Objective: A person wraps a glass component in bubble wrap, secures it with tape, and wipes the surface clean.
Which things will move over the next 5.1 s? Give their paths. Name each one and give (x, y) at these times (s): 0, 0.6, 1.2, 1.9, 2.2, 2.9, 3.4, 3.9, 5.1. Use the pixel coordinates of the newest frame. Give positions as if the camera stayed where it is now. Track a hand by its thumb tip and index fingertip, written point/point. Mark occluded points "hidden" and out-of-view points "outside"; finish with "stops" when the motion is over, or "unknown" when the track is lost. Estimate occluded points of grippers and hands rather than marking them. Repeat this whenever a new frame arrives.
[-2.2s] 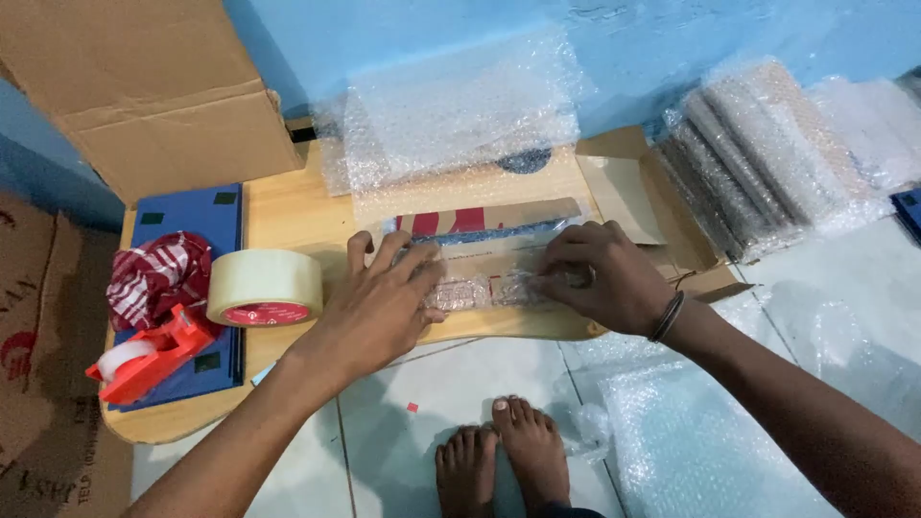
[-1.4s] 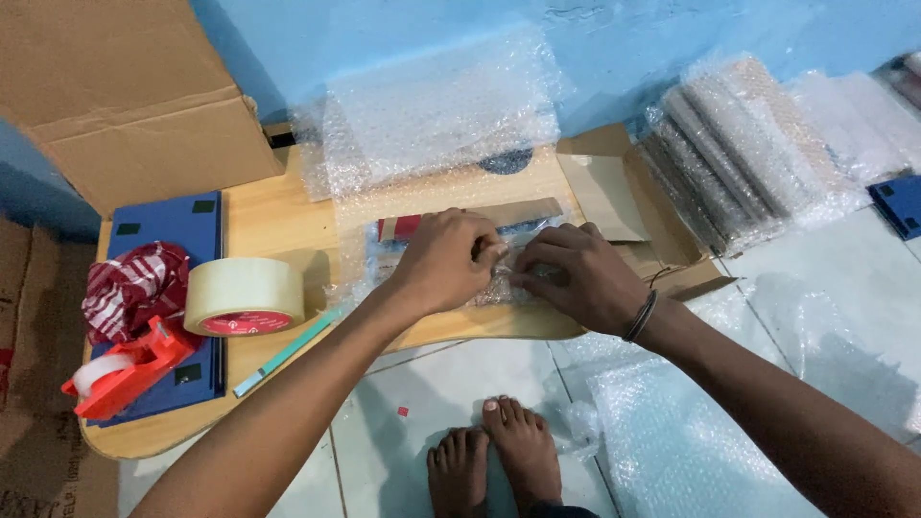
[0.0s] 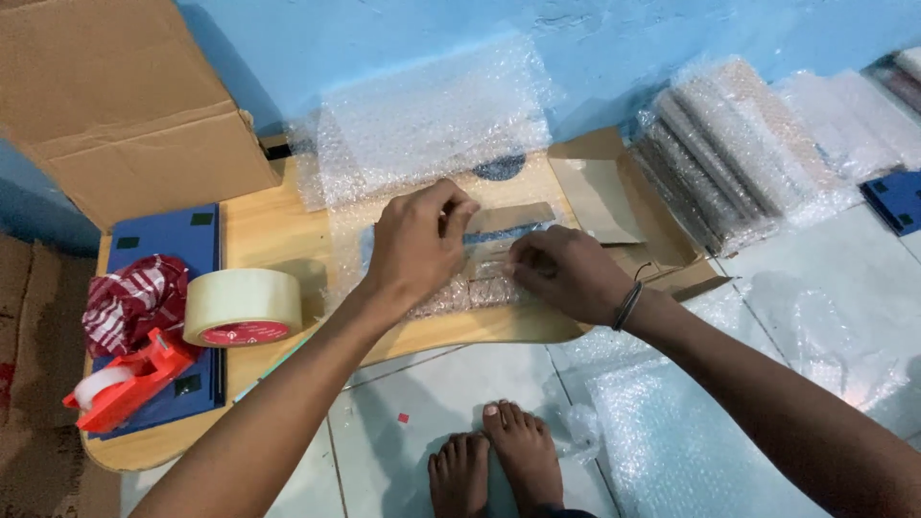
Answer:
flat glass component with red-printed cardboard: (463, 262) (463, 262) (463, 262) (463, 262) (463, 262) (468, 264) (471, 293) (474, 334) (467, 316)
clear bubble wrap sheet: (439, 170) (439, 170) (439, 170) (439, 170) (439, 170) (442, 173) (446, 199) (450, 235) (455, 244)
left hand: (466, 206)/(468, 215) (497, 245)/(497, 245) (498, 268)/(495, 268) (501, 317)/(495, 279) (503, 312)/(497, 276) (429, 356)/(426, 292) (393, 359)/(419, 319) (386, 410)/(420, 360) (413, 341)/(420, 304)
right hand: (516, 274)/(516, 264) (515, 269)/(530, 246) (516, 269)/(530, 253) (519, 268)/(524, 248) (521, 274)/(523, 245) (510, 364)/(497, 290) (526, 370)/(508, 315) (563, 389)/(527, 352) (529, 239)/(512, 197)

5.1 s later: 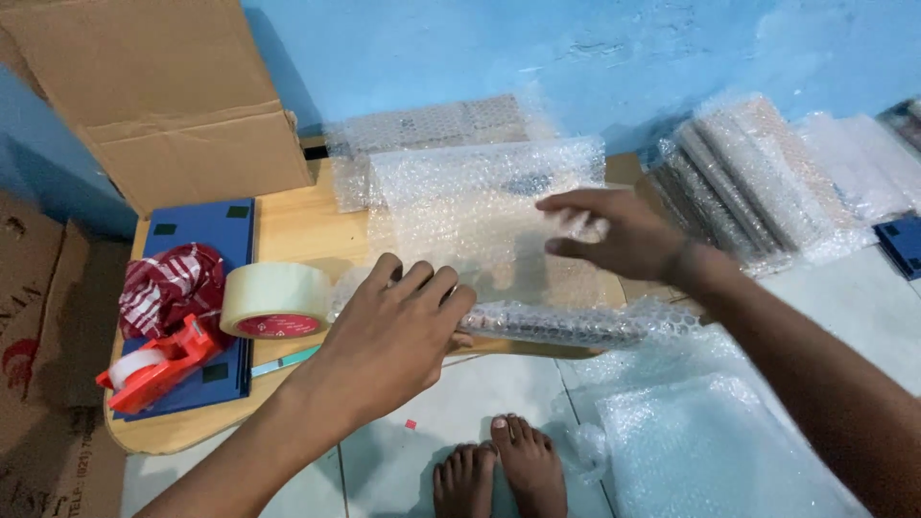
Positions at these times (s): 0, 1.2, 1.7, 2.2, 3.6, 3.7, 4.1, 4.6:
flat glass component with red-printed cardboard: (497, 317) (508, 281) (496, 275) (489, 264) (488, 275) (488, 275) (491, 282) (485, 274)
clear bubble wrap sheet: (489, 248) (510, 203) (515, 210) (477, 246) (473, 306) stops
left hand: (443, 337)/(453, 302) (457, 269)/(459, 248) (481, 453)/(476, 460) (457, 279)/(480, 238) (480, 321)/(510, 293) (470, 322)/(492, 291) (449, 356)/(449, 305) (490, 455)/(477, 448)
right hand: (554, 249)/(540, 208) (649, 32)/(650, 7) (620, 50)/(629, 21) (553, 159)/(551, 147) (507, 416)/(487, 386) (509, 417)/(488, 387) (509, 433)/(484, 401) (511, 443)/(500, 402)

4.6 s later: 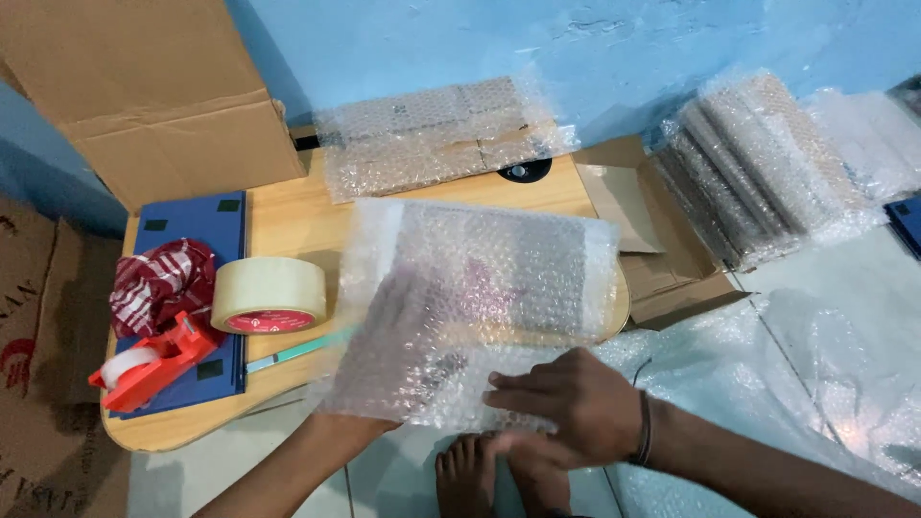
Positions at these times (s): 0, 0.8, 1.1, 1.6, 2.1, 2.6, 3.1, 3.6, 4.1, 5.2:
flat glass component with red-printed cardboard: (486, 268) (491, 271) (493, 269) (495, 272) (497, 284) (499, 310) (489, 312) (499, 235) (500, 222) (492, 264)
clear bubble wrap sheet: (475, 305) (478, 313) (478, 309) (485, 306) (485, 306) (493, 310) (489, 312) (499, 241) (500, 225) (492, 264)
left hand: (493, 449)/(480, 443) (442, 410)/(447, 373) (506, 460)/(516, 430) (470, 345)/(460, 274) (474, 353)/(467, 279) (443, 358)/(477, 308) (445, 344)/(473, 298) (466, 250)/(466, 179) (465, 233)/(484, 188) (488, 318)/(466, 249)
right hand: (509, 443)/(499, 400) (478, 325)/(485, 246) (480, 332)/(482, 244) (481, 334)/(483, 247) (501, 380)/(484, 257) (531, 366)/(487, 281) (581, 348)/(524, 287) (574, 250)/(551, 191) (558, 274)/(530, 201) (539, 330)/(525, 248)

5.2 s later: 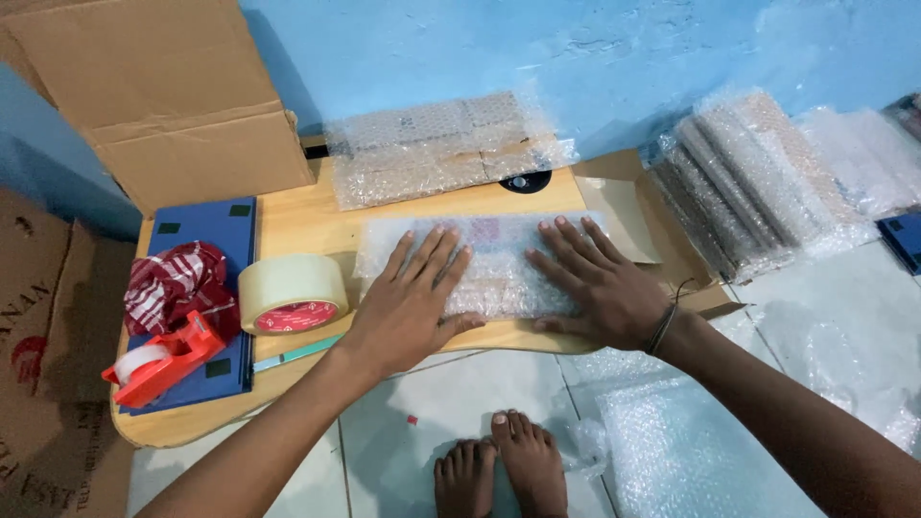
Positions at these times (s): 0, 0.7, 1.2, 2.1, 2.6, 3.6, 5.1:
red tape dispenser: (163, 360) (163, 360) (163, 360) (158, 354) (187, 328) (358, 351) (380, 338)
left hand: (488, 320)/(467, 253) (483, 322)/(471, 260) (467, 329)/(462, 270) (149, 402)/(124, 366) (153, 401)/(148, 324) (285, 376)/(330, 319) (315, 370)/(337, 299)
right hand: (537, 332)/(524, 252) (500, 327)/(484, 271) (499, 324)/(485, 274) (500, 341)/(496, 279) (488, 333)/(479, 283) (420, 396)/(422, 389) (461, 354)/(482, 369)

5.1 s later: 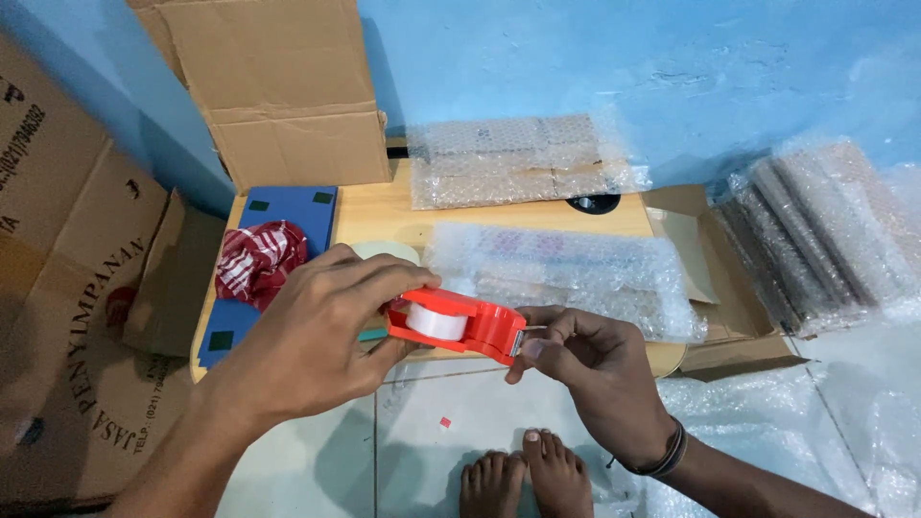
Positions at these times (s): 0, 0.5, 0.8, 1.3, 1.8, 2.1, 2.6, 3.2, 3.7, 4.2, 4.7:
red tape dispenser: (455, 325) (465, 328) (474, 330) (478, 331) (480, 331) (477, 331) (478, 332) (327, 267) (234, 301) (250, 305) (250, 305)
small strip of clear tape: (535, 331) (541, 342) (549, 346) (555, 346) (556, 349) (555, 351) (556, 350) (578, 346) (569, 363) (552, 389) (530, 402)
left hand: (397, 346)/(425, 284) (408, 347)/(437, 288) (418, 347)/(448, 295) (423, 353)/(451, 302) (420, 356)/(453, 299) (423, 350)/(454, 300) (426, 348)/(453, 298) (326, 302)/(321, 248) (229, 343)/(206, 306) (304, 332)/(292, 284) (516, 373)/(498, 377)
right hand: (531, 352)/(550, 368) (543, 350)/(560, 369) (551, 353)/(566, 366) (557, 351)/(573, 366) (557, 353)/(572, 364) (555, 356)/(571, 366) (555, 354)/(572, 365) (574, 346)/(575, 351) (566, 373)/(573, 362) (548, 407)/(558, 400) (533, 417)/(535, 408)

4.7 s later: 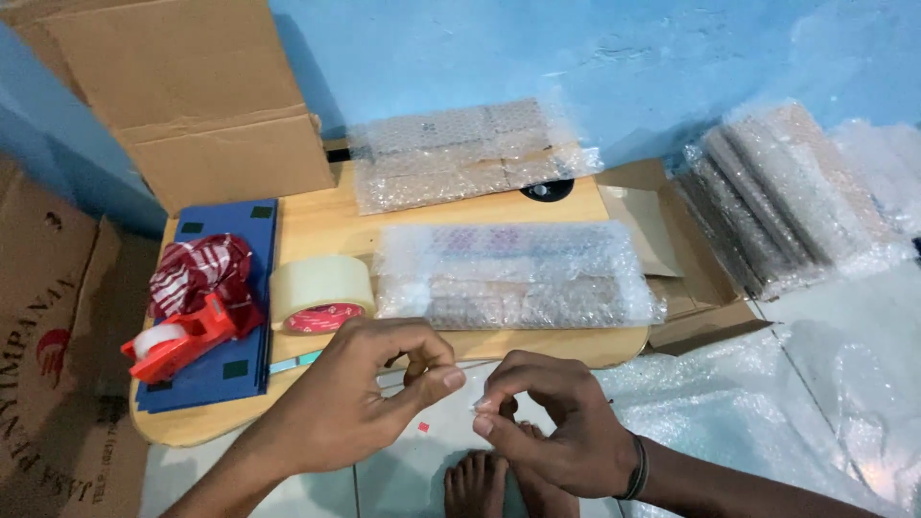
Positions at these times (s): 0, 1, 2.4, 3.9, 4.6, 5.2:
small strip of clear tape: (481, 410) (527, 306) (513, 284) (500, 268) (507, 274) hidden
left hand: (460, 384)/(444, 388) (520, 297)/(515, 293) (499, 275)/(496, 285) (505, 294)/(497, 277) (497, 298)/(516, 255) (192, 383)/(159, 326)
right hand: (485, 426)/(486, 417) (532, 335)/(534, 302) (507, 293)/(521, 283) (596, 254)/(545, 277) (580, 263)/(551, 278) (535, 335)/(535, 338)

